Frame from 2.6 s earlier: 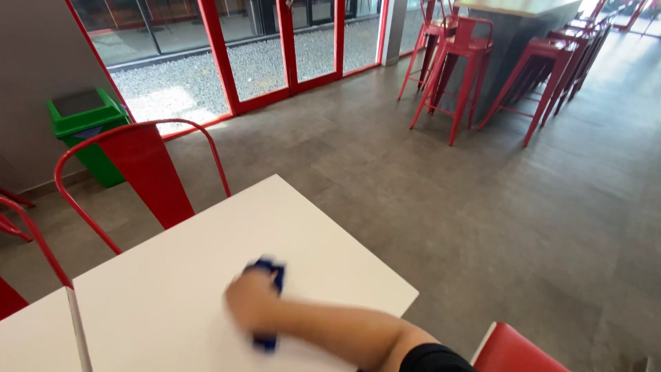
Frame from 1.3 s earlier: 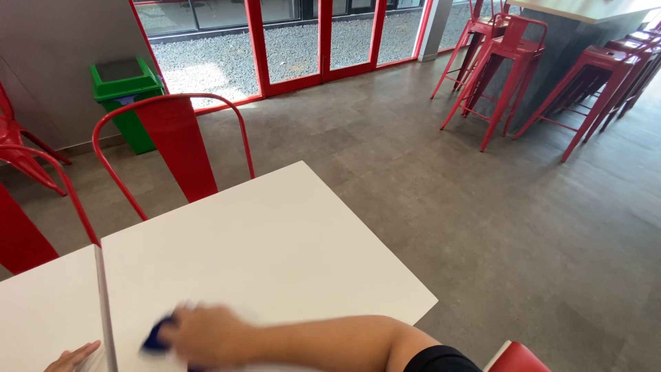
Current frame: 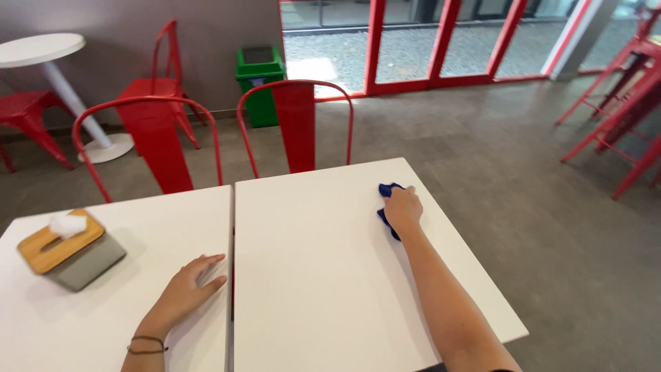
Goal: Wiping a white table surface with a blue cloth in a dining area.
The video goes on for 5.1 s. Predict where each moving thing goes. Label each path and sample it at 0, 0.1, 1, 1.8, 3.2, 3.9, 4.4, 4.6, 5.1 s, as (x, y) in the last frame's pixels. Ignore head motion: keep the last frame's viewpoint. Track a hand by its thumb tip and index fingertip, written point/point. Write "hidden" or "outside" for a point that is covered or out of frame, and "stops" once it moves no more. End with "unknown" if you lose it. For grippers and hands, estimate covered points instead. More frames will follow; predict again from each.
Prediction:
blue cloth: (393, 210) (374, 224) (359, 222) (364, 218) (245, 331) (330, 281) (349, 218) (381, 233) (285, 310)
left hand: (229, 278)/(223, 261) (226, 279)/(219, 262) (168, 256)/(184, 253) (179, 256)/(189, 245) (181, 258)/(194, 247) (190, 259)/(202, 249) stops
right hand: (383, 199)/(390, 197) (364, 213)/(371, 211) (352, 211)/(357, 204) (354, 207)/(360, 202) (265, 328)/(242, 321) (327, 257)/(328, 253) (343, 212)/(338, 203) (378, 212)/(384, 206) (270, 305)/(268, 296)

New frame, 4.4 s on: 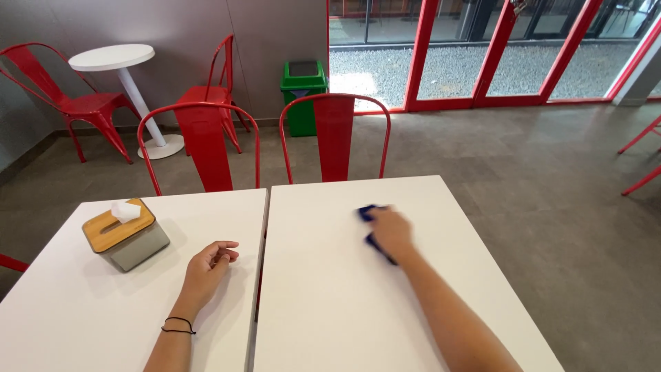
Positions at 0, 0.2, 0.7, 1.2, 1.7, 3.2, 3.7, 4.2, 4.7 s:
blue cloth: (380, 232) (412, 251) (311, 318) (400, 227) (372, 247) (332, 200) (321, 219) (376, 272) (397, 248)
left hand: (226, 258)/(237, 248) (227, 257)/(239, 249) (226, 259)/(238, 250) (278, 254)/(268, 249) (321, 235)/(315, 222) (285, 216)/(291, 220) (289, 220)/(289, 224) stops
right hand: (374, 226)/(370, 217) (410, 229)/(417, 224) (298, 311)/(296, 301) (391, 216)/(396, 209) (363, 239)/(360, 227) (336, 207)/(333, 200) (324, 219)/(324, 209) (373, 275)/(369, 258) (401, 253)/(399, 245)

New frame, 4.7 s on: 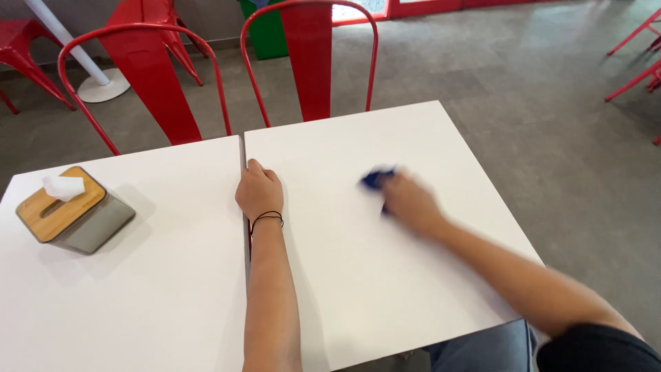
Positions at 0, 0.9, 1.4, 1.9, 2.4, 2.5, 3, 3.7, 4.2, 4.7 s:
blue cloth: (384, 189) (370, 195) (389, 248) (446, 170) (347, 274) (367, 224) (407, 201) (444, 175) (330, 296) (430, 174)
right hand: (389, 195)/(386, 186) (371, 195)/(363, 180) (384, 243)/(374, 225) (439, 160)/(442, 147) (358, 280)/(336, 269) (368, 233)/(350, 219) (394, 196)/(392, 179) (432, 162)/(438, 156) (345, 299)/(340, 293) (420, 170)/(423, 159)

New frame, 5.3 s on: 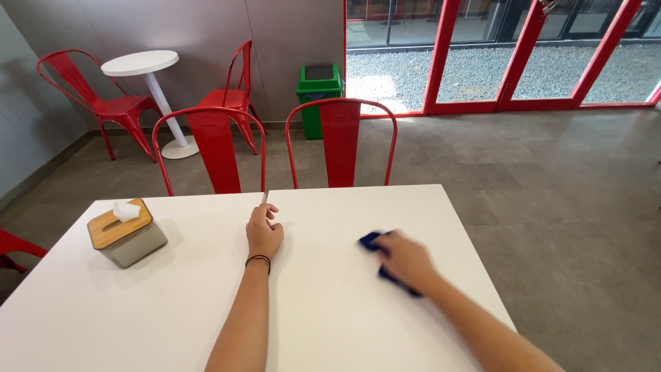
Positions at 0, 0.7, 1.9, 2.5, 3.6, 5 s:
blue cloth: (388, 261) (344, 322) (428, 240) (328, 341) (413, 240) (389, 257)
left hand: (274, 227)/(276, 215) (272, 231)/(276, 216) (270, 232)/(280, 216) (274, 226)/(285, 214) (281, 224)/(282, 220) (380, 252)/(370, 228)
right hand: (380, 256)/(375, 244) (341, 328)/(331, 313) (413, 234)/(414, 225) (339, 347)/(323, 339) (399, 235)/(398, 222) (403, 234)/(390, 231)

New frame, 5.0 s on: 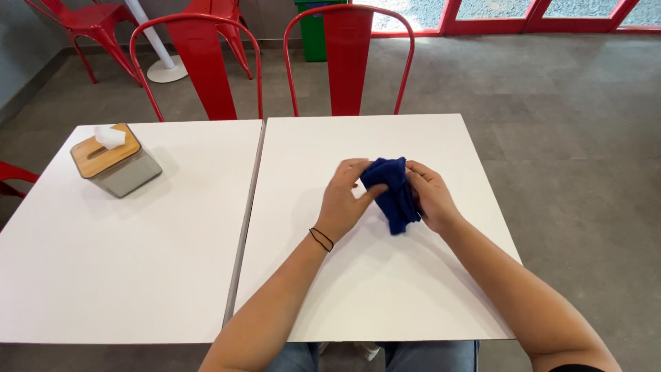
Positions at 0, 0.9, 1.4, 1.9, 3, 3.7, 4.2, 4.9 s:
blue cloth: (393, 193) (390, 214) (371, 170) (405, 170) (346, 145) (377, 286) (353, 138) (378, 267)
left hand: (385, 188)/(375, 162) (380, 184)/(387, 175) (304, 168)/(311, 161) (333, 190)/(329, 165) (309, 157)/(292, 139) (368, 332)/(361, 276) (349, 134)/(335, 120) (365, 290)/(358, 246)
right hand: (410, 170)/(396, 167) (410, 176)/(392, 169) (458, 168)/(447, 165) (388, 180)/(384, 159) (317, 137)/(325, 117) (380, 316)/(372, 267) (348, 137)/(355, 114) (380, 288)/(387, 241)

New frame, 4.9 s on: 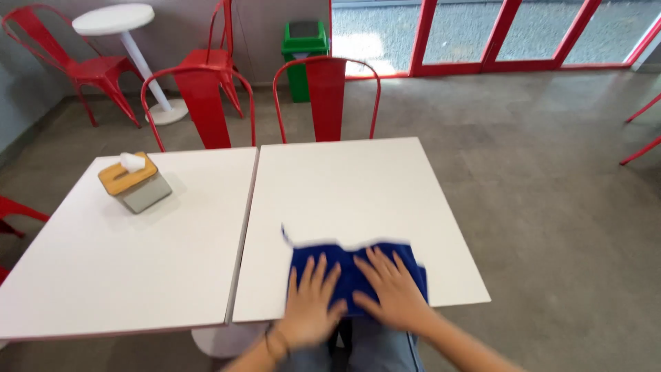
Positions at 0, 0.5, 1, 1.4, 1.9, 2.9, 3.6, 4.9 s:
blue cloth: (355, 281) (430, 243) (337, 176) (277, 215) (369, 314) (346, 177) (312, 325) (343, 206)
left hand: (346, 304)/(338, 265) (435, 251)/(428, 223) (330, 170)/(321, 157) (265, 223)/(255, 204) (359, 337)/(343, 297) (339, 171)/(329, 158) (287, 327)/(277, 304) (335, 210)/(326, 192)
right hand: (357, 298)/(361, 257) (438, 246)/(445, 223) (336, 168)/(341, 154) (268, 211)/(268, 194) (376, 330)/(376, 292) (345, 168)/(350, 155) (323, 335)/(319, 298) (348, 200)/(353, 184)

